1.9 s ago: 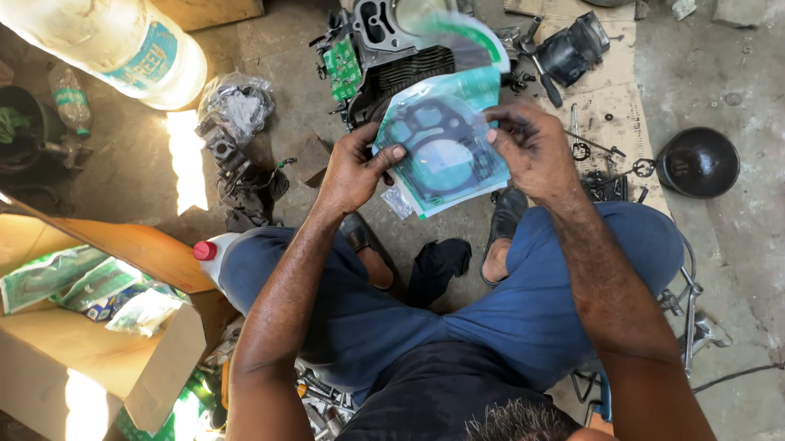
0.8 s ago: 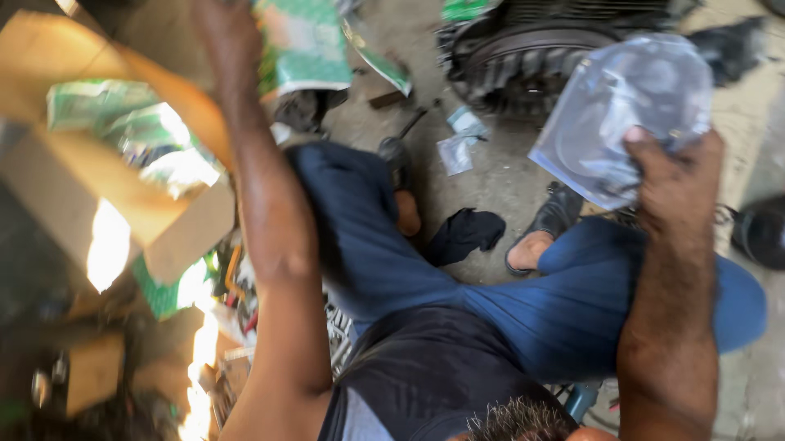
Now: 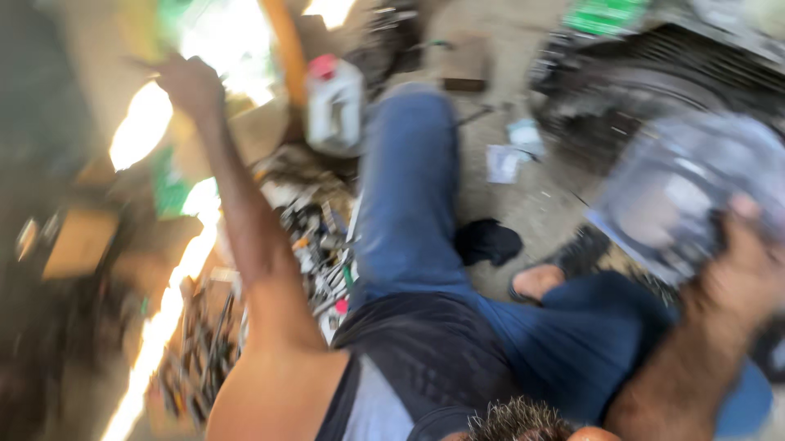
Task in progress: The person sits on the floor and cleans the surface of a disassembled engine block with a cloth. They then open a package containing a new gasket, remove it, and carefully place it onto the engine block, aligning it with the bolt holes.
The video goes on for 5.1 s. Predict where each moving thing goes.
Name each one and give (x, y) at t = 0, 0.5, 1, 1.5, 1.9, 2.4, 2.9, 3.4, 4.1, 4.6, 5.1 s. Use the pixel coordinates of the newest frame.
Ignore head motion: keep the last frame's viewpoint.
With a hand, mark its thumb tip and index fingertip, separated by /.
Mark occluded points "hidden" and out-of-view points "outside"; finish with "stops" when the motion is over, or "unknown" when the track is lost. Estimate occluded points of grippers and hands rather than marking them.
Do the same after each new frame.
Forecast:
dark metal head gasket: (681, 198) (644, 187) (641, 218) outside (720, 204) (670, 207) (671, 70) (707, 69) outside outside outside
clear plastic gasket sleeve: (684, 196) (643, 188) (640, 209) outside (727, 199) (674, 204) (592, 251) (497, 264) stops
left hand: (196, 57)/(131, 47) (670, 154)/(638, 146) (652, 160)/(655, 149) (629, 71)/(613, 67) (663, 137)/(673, 115) (620, 172)/(631, 166) (608, 30)/(604, 42) (637, 11)/(667, 47) outside outside outside
right hand: (731, 207)/(729, 194) (692, 201)/(717, 180) (718, 202)/(737, 176) outside outside (773, 204)/(749, 204) (640, 223)/(680, 205) (728, 129)/(729, 121) (722, 87)/outside (691, 90)/(749, 56) outside

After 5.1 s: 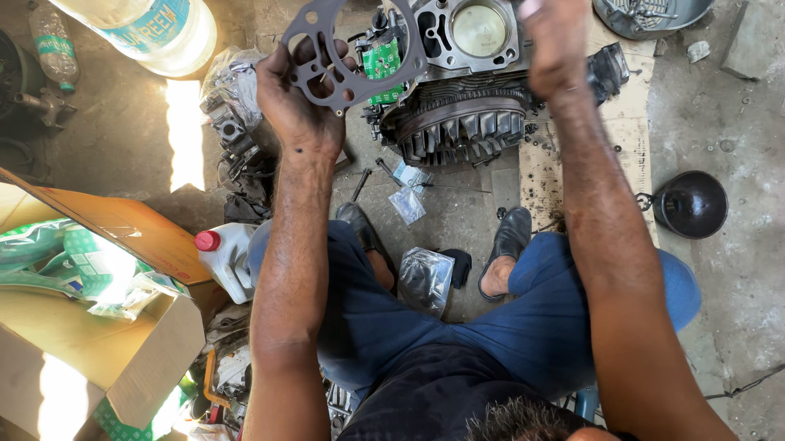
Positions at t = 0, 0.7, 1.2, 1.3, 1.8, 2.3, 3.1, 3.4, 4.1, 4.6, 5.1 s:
dark metal head gasket: (353, 47) (390, 52) (390, 54) (387, 56) (359, 46) (392, 49) (428, 55) (436, 46) (381, 35) (409, 40) (437, 51)
left hand: (274, 53)/(318, 38) (316, 37)/(360, 39) (310, 48)/(354, 38) (310, 45)/(352, 35) (278, 46)/(320, 30) (309, 35)/(353, 28) (371, 48)/(412, 52) (356, 45)/(399, 45) (304, 31)/(353, 17) (336, 33)/(371, 40) (352, 42)/(396, 37)
right hand: (530, 9)/(507, 3) (442, 136)/(442, 77) (414, 141)/(435, 74) (425, 129)/(458, 58) (458, 80)/(484, 24) (469, 55)/(484, 21) (424, 100)/(458, 8) (426, 101)/(483, 23) (457, 51)/(481, 13) (488, 46)/(481, 15) (386, 120)/(397, 29)

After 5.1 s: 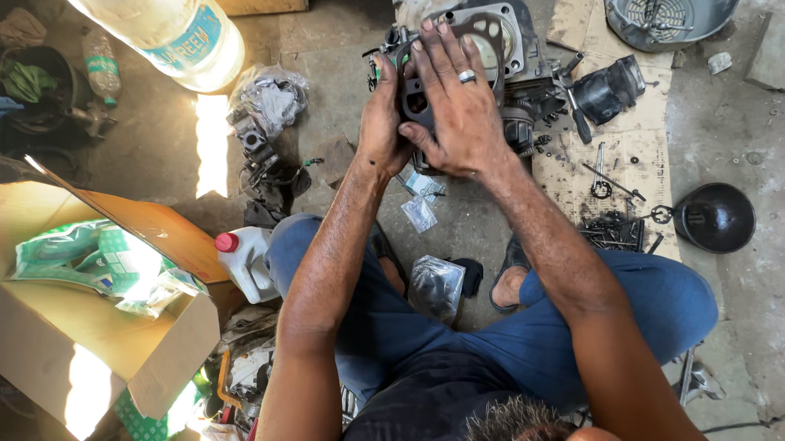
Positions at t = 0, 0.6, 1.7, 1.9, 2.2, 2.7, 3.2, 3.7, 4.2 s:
dark metal head gasket: (451, 71) (435, 52) (427, 32) (425, 38) (420, 30) (408, 29) (410, 27) (409, 33) (414, 44)
left hand: (373, 63)/(414, 59) (358, 57)/(411, 49) (407, 77)/(409, 23) (400, 58)/(407, 27) (386, 49)/(397, 22) (375, 48)/(386, 26) (380, 53)/(388, 27) (356, 51)/(387, 28) (369, 53)/(392, 38)
right hand: (403, 133)/(414, 52) (401, 168)/(414, 84) (436, 135)/(452, 63) (438, 136)/(462, 54) (410, 170)/(427, 89) (397, 182)/(419, 108) (433, 132)/(462, 57) (402, 166)/(403, 102) (418, 140)/(441, 59)

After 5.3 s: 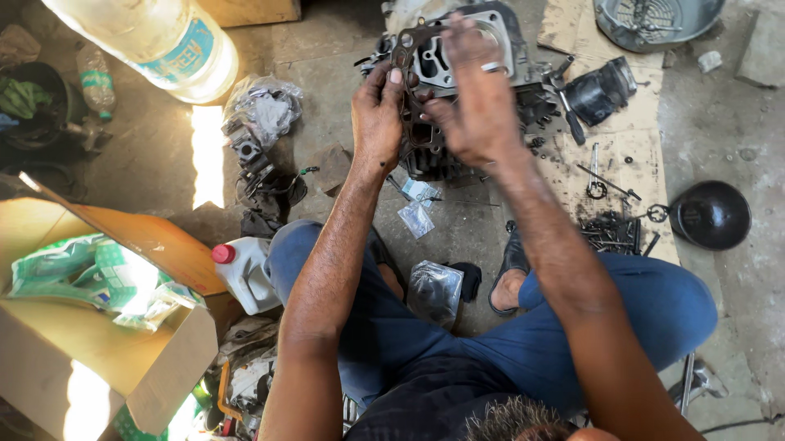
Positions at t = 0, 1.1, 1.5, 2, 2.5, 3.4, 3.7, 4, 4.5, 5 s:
dark metal head gasket: (435, 76) (438, 71) (434, 73) (405, 58) (421, 57) (404, 59) (422, 37) (438, 65) (417, 53) (392, 45)
left hand: (397, 69)/(406, 61) (390, 69)/(407, 57) (394, 76)/(403, 62) (365, 63)/(374, 49) (379, 68)/(389, 55) (357, 58)/(372, 47) (374, 55)/(379, 41) (352, 58)/(411, 45) (377, 77)/(391, 49) (363, 68)/(367, 40)
right hand: (435, 101)/(455, 25) (415, 168)/(415, 84) (441, 113)/(472, 26) (408, 175)/(423, 98) (383, 176)/(396, 96) (471, 89)/(479, 51) (476, 79)/(479, 65) (494, 82)/(479, 76) (486, 67)/(481, 40) (443, 95)/(467, 54)

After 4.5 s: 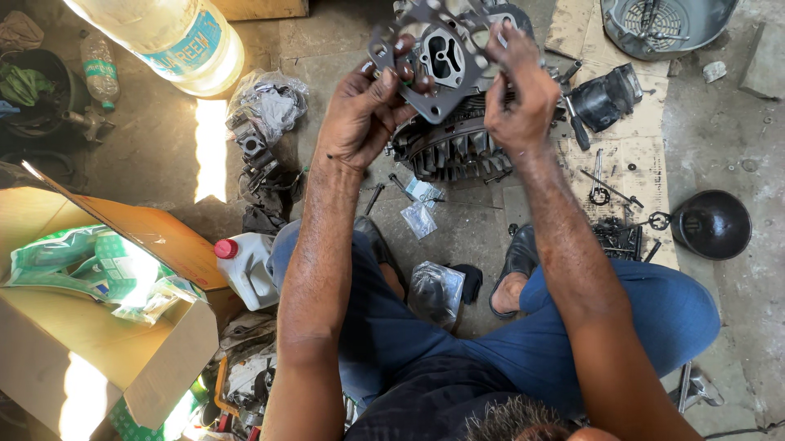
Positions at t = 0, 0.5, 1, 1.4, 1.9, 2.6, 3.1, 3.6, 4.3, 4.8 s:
dark metal head gasket: (432, 51) (406, 43) (431, 48) (428, 39) (426, 39) (419, 35) (438, 27) (448, 47) (464, 59) (440, 44)
left hand: (391, 74)/(405, 46) (377, 64)/(381, 36) (395, 68)/(403, 43) (390, 60)/(398, 35) (389, 57)/(397, 35) (380, 57)/(381, 39) (401, 63)/(403, 41) (426, 75)/(430, 53) (402, 64)/(430, 49) (374, 45)/(413, 41)
right hand: (498, 68)/(494, 41) (454, 95)/(479, 54) (490, 74)/(498, 32) (429, 156)/(441, 81) (422, 171)/(436, 91) (462, 94)/(488, 52) (493, 74)/(507, 13) (442, 83)/outside (414, 153)/(416, 44) (401, 185)/(400, 97)

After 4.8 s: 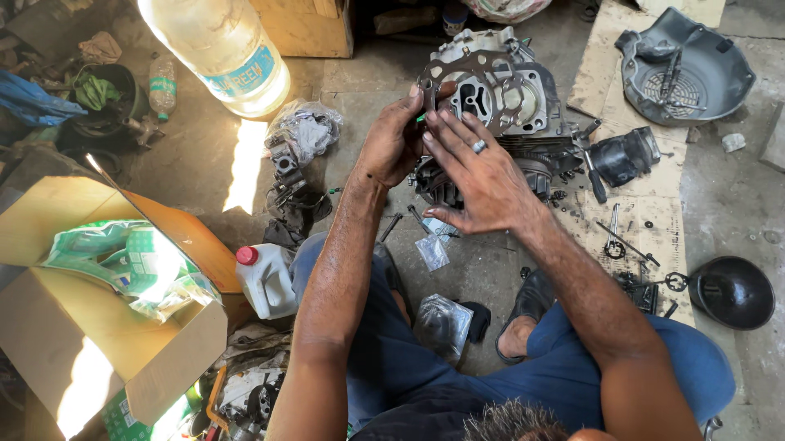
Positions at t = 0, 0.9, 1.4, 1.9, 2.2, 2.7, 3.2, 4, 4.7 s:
dark metal head gasket: (471, 93) (464, 74) (471, 86) (476, 88) (451, 63) (456, 72) (476, 80) (506, 90) (487, 83)
left hand: (414, 89)/(448, 89) (408, 91)/(433, 82) (422, 95)/(443, 91) (428, 99)/(447, 93) (401, 85)/(420, 78) (408, 86)/(429, 83) (427, 93)/(448, 88) (449, 109)/(464, 105) (440, 109)/(458, 96)
right hand: (424, 211)/(431, 133) (457, 190)/(478, 108) (477, 164)/(497, 79) (476, 140)/(518, 53) (499, 128)/(533, 73) (496, 117)/(514, 99) (476, 149)/(511, 78) (447, 159)/(474, 67) (458, 157)/(493, 68)

